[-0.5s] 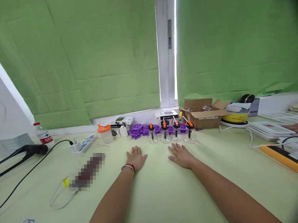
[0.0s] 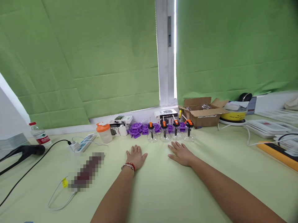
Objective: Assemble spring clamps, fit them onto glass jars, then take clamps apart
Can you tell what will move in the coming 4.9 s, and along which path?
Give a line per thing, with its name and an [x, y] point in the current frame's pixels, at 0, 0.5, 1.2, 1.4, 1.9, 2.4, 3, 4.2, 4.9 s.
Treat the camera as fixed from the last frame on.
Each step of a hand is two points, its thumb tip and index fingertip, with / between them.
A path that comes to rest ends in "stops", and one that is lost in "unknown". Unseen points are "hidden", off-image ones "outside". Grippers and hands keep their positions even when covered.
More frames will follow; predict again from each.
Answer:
clear glass jar: [152, 136] [152, 136] [153, 136] [152, 140] [151, 171] [151, 170] [150, 167] [140, 157] [154, 154]
black pump cap with metal spout: [151, 127] [151, 127] [151, 126] [146, 128] [151, 149] [150, 148] [149, 148] [136, 143] [141, 148]
orange lever handle: [150, 125] [150, 125] [150, 124] [147, 125] [157, 146] [157, 146] [156, 147] [142, 140] [143, 140]
black pump cylinder: [152, 135] [152, 135] [152, 133] [151, 140] [150, 169] [151, 169] [150, 168] [138, 157] [155, 156]
tiny metal nozzle tip: hidden hidden hidden hidden [169, 147] [168, 147] [167, 147] [155, 144] [155, 139]
left hand: [146, 153]/[140, 147] [146, 153]/[140, 147] [156, 132]/[151, 129] [150, 133]/[149, 132] [150, 162]/[155, 151] [150, 149]/[153, 146] [150, 148]/[153, 148] [136, 143]/[140, 145] [144, 146]/[145, 146]

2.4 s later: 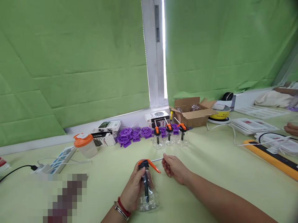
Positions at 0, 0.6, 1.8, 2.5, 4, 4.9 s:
clear glass jar: [148, 195] [146, 191] [133, 179] [150, 173] [156, 173] [198, 140]
black pump cap with metal spout: [144, 165] [143, 164] [127, 159] [133, 167] [134, 170] [137, 168]
orange lever handle: [152, 164] [152, 164] [133, 155] [135, 158] [135, 156] [139, 158]
black pump cylinder: [147, 191] [145, 189] [131, 176] [150, 172] [148, 167] [154, 171]
tiny metal nozzle tip: [163, 159] [162, 158] [148, 153] [149, 151] stops
left hand: [145, 167]/[147, 161] [144, 166]/[147, 163] [126, 160]/[131, 161] [137, 164]/[138, 163] [133, 159]/[135, 171] [142, 165]/[141, 169]
right hand: [163, 154]/[163, 162] [162, 155]/[163, 160] [150, 153]/[150, 154] [153, 164]/[152, 170] [160, 188]/[153, 178] [194, 148]/[204, 142]

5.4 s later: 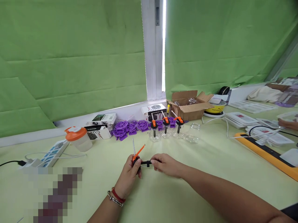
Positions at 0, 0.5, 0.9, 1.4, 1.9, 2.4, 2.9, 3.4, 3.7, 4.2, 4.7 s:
black pump cylinder: [149, 163] [147, 164] [148, 164] [155, 169] [151, 174] [151, 173] [149, 172] [151, 171] [152, 172] [150, 172] [148, 169]
left hand: [140, 159]/[142, 160] [140, 161]/[137, 149] [138, 158]/[137, 150] [147, 167]/[137, 149] [157, 179]/[137, 150] [153, 177]/[140, 151] [152, 175]/[140, 152] [156, 179]/[139, 153] [159, 181]/[143, 155] [152, 172]/[143, 157] [149, 171]/[140, 158]
right hand: [152, 162]/[151, 167] [149, 164]/[149, 171] [151, 161]/[151, 171] [151, 160]/[151, 171] [149, 164]/[148, 179] [148, 166]/[145, 173] [149, 170]/[146, 168] [149, 170]/[148, 168] [149, 171]/[148, 169] [148, 170]/[145, 173] [151, 173]/[146, 164]

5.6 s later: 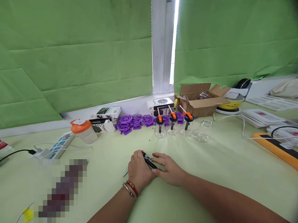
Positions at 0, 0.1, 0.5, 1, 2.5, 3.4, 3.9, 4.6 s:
black pump cap with metal spout: [143, 155] [143, 155] [143, 155] [140, 155] [135, 151] stops
black pump cylinder: [152, 165] [152, 165] [152, 165] [148, 169] [161, 145] [164, 151] [162, 149] [162, 149]
left hand: [154, 169]/[144, 154] [154, 169]/[144, 154] [157, 168]/[144, 153] [154, 176]/[143, 155] [144, 155]/[134, 148] stops
right hand: [155, 172]/[150, 160] [155, 172]/[150, 159] [159, 163]/[153, 156] [159, 172]/[155, 172] [162, 144]/[159, 146] [164, 152]/[164, 152] [164, 144]/[162, 142] [161, 143]/[159, 143]

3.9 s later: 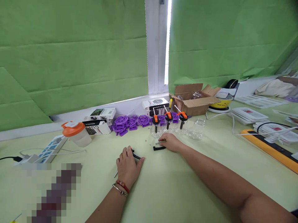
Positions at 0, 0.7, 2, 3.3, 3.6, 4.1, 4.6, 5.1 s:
right hand: [161, 144]/[159, 142] [157, 143]/[156, 143] [160, 151]/[159, 149] [160, 146]/[158, 144] [158, 145]/[153, 145] [158, 143]/[149, 142] [161, 142]/[153, 138] [162, 143]/[155, 142]

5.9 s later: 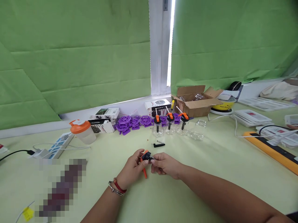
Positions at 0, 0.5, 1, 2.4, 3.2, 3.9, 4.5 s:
black pump cap with metal spout: [147, 157] [147, 163] [146, 162] [153, 152] [144, 183] stops
orange lever handle: [144, 170] [145, 175] [145, 174] [130, 158] [140, 155] [148, 156] [136, 147]
thin metal piston rod: [152, 159] [154, 161] [153, 161] hidden [133, 153] [139, 146] [140, 144]
left hand: [149, 161]/[149, 152] [146, 156]/[144, 162] [145, 156]/[148, 158] [122, 148]/[122, 152] [133, 149]/[132, 154] [140, 150]/[139, 153] [129, 147]/[132, 146]
right hand: [150, 161]/[153, 167] [152, 167]/[155, 167] [152, 166]/[156, 165] [159, 157]/[157, 158] [145, 158]/[146, 159] [151, 160]/[153, 161] [146, 153]/[147, 152]

